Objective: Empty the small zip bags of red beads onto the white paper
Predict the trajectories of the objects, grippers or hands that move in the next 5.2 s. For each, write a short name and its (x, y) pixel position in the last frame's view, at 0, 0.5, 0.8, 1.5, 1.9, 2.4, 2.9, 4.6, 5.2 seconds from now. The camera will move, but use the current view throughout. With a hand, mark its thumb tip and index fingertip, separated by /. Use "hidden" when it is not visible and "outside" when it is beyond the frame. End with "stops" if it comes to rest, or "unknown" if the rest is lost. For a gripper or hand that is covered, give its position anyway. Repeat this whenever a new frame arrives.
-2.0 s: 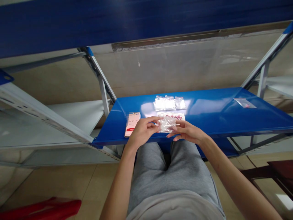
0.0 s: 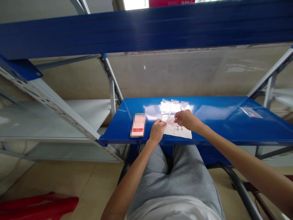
small clear zip bag: (170, 121) (171, 121) (171, 122) (171, 121) (171, 121) (172, 121) (174, 120) (187, 104) (189, 107)
left hand: (166, 124)/(168, 126) (166, 124)/(168, 126) (166, 124)/(167, 125) (166, 124)/(167, 126) (166, 125)/(167, 125) (169, 126)/(166, 125) (173, 130)/(171, 127) (184, 100)/(186, 97) (187, 99)/(191, 97)
right hand: (175, 121)/(175, 122) (172, 120)/(177, 120) (175, 119)/(177, 121) (175, 120)/(177, 115) (177, 124)/(177, 125) (177, 123)/(176, 125) (178, 123)/(177, 123) (190, 106)/(190, 106) (196, 106)/(194, 105)

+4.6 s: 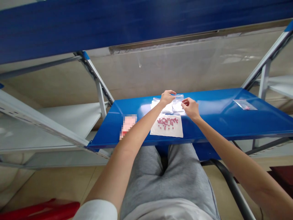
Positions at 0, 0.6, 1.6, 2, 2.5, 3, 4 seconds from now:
small clear zip bag: (245, 105) (245, 105) (212, 113) (174, 129) (165, 135) (170, 136) (168, 135)
left hand: (175, 97)/(177, 95) (178, 96)/(181, 94) (209, 109)/(209, 111) (172, 125)/(171, 126) (173, 134)/(167, 137) (173, 136)/(173, 135) (172, 133)/(172, 134)
right hand: (181, 103)/(182, 103) (188, 103)/(186, 102) (217, 121)/(211, 119) (178, 127)/(177, 128) (167, 130)/(171, 135) (171, 133)/(172, 134) (169, 133)/(174, 135)

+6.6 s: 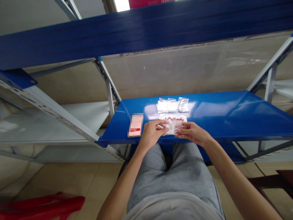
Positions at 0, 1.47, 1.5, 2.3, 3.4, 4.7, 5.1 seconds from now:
small clear zip bag: (171, 126) (165, 120) (165, 120) (165, 122) (166, 122) (177, 125) (176, 127)
left hand: (169, 129)/(168, 124) (161, 121)/(164, 119) (161, 121)/(164, 118) (169, 128)/(164, 117) (169, 128)/(164, 119) (170, 130)/(174, 118) (167, 131)/(170, 117)
right hand: (177, 131)/(176, 129) (170, 121)/(169, 122) (170, 120)/(169, 122) (170, 118)/(168, 120) (175, 124)/(176, 127) (188, 121)/(186, 115) (182, 128)/(182, 124)

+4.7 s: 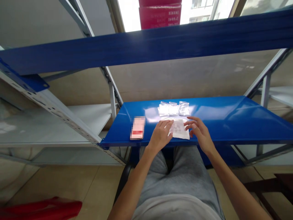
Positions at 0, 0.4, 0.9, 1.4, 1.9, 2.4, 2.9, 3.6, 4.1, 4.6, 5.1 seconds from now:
small clear zip bag: (179, 128) (178, 130) (174, 117) (165, 108) (164, 109) (164, 108) (165, 105) (163, 108) stops
left hand: (171, 133)/(175, 121) (169, 134)/(172, 120) (172, 117)/(171, 113) (162, 106)/(162, 104) (161, 107)/(161, 104) (163, 104)/(164, 105) (161, 99)/(163, 99) (157, 101)/(159, 99) (157, 125)/(158, 125) (158, 126)/(159, 127) (157, 126)/(159, 128)
right hand: (190, 124)/(187, 119) (184, 131)/(183, 127) (180, 118)/(178, 117) (169, 106)/(168, 107) (168, 110)/(166, 108) (161, 112)/(165, 105) (165, 108)/(169, 103) (172, 109)/(171, 107) (207, 124)/(205, 121) (204, 125)/(202, 123) (203, 126)/(202, 123)

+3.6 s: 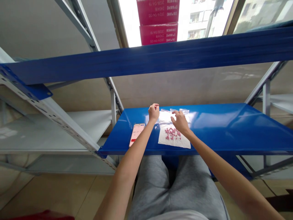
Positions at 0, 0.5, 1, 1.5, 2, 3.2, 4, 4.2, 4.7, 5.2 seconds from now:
small clear zip bag: (163, 115) (165, 116) (165, 116) (165, 116) (165, 116) (164, 113) (170, 129) (170, 128) (170, 133) (171, 133)
left hand: (158, 107)/(159, 106) (157, 133)/(159, 132) (158, 134)/(159, 134) (158, 134)/(159, 135) (158, 134)/(159, 135) (160, 113)/(159, 112) (176, 132)/(169, 119) (174, 130)/(167, 119) (175, 137)/(172, 126) (176, 138)/(174, 128)
right hand: (172, 116)/(172, 114) (209, 132)/(207, 128) (206, 133)/(204, 130) (205, 133)/(203, 131) (204, 133)/(203, 130) (187, 117)/(186, 117) (170, 128)/(176, 131) (177, 127)/(177, 127) (181, 137)/(181, 137) (178, 129)/(179, 131)

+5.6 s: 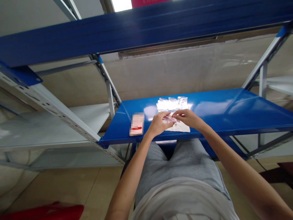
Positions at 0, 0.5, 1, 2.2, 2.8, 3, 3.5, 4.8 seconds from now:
left hand: (175, 123)/(173, 113) (177, 123)/(172, 113) (170, 121)/(167, 112) (175, 126)/(172, 119) (176, 126)/(175, 119) (174, 125)/(173, 118) (174, 126)/(172, 119) (170, 124)/(169, 117)
right hand: (173, 116)/(172, 119) (171, 117)/(171, 119) (177, 124)/(177, 125) (177, 121)/(176, 122) (173, 119)/(172, 121) (174, 116)/(174, 119) (175, 120)/(174, 121) (175, 122)/(173, 122)

